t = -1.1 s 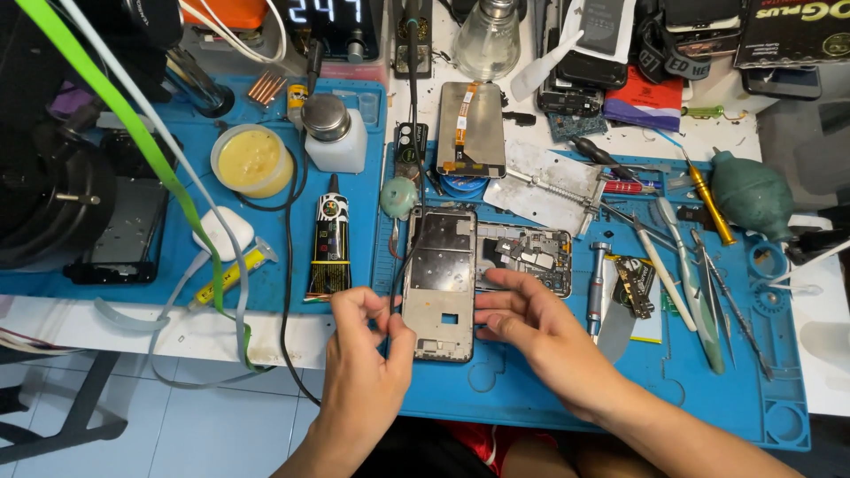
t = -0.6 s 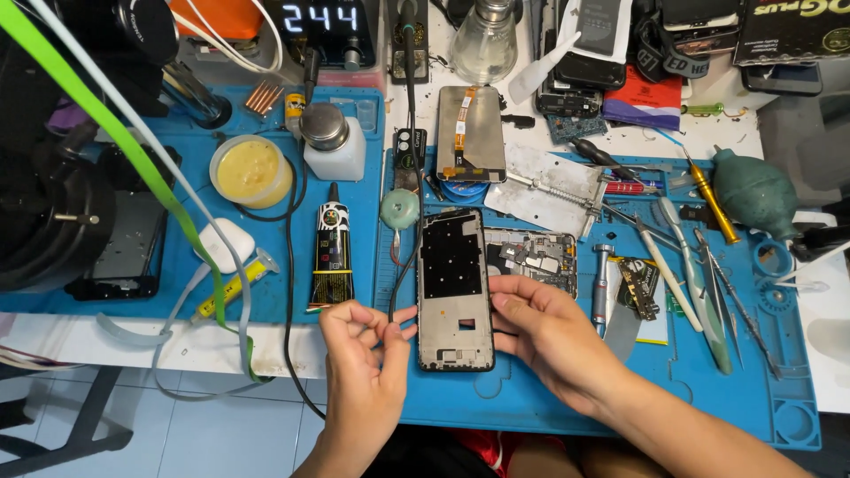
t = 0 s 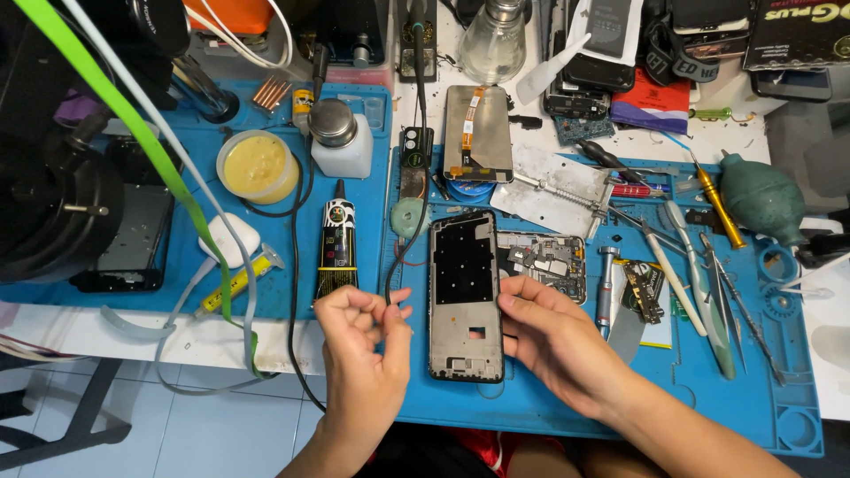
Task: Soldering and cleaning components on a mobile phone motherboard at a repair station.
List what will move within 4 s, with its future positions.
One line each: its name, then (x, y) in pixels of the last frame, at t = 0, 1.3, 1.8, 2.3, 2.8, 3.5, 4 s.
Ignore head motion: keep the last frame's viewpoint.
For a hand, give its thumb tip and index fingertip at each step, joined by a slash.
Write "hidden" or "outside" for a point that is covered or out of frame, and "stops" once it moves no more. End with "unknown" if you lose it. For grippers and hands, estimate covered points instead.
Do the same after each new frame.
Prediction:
phone midframe with black and silver plate: (465, 296) (428, 263) (402, 247) (401, 255) (409, 248) (535, 256) (525, 256)
phone display panel with orange flex cable: (478, 133) (478, 133) (478, 133) (465, 126) (592, 124) (839, 253) (795, 272)
left hand: (395, 314)/(376, 304) (377, 270)/(408, 244) (353, 268)/(375, 237) (353, 273)/(372, 243) (362, 267)/(380, 237) (500, 283)/(504, 258) (511, 300)/(505, 288)
right hand: (502, 300)/(497, 295) (482, 256)/(463, 261) (499, 119)/(501, 110) (496, 117)/(494, 114) (634, 120)/(636, 113) outside/(803, 211) (745, 349)/(786, 274)

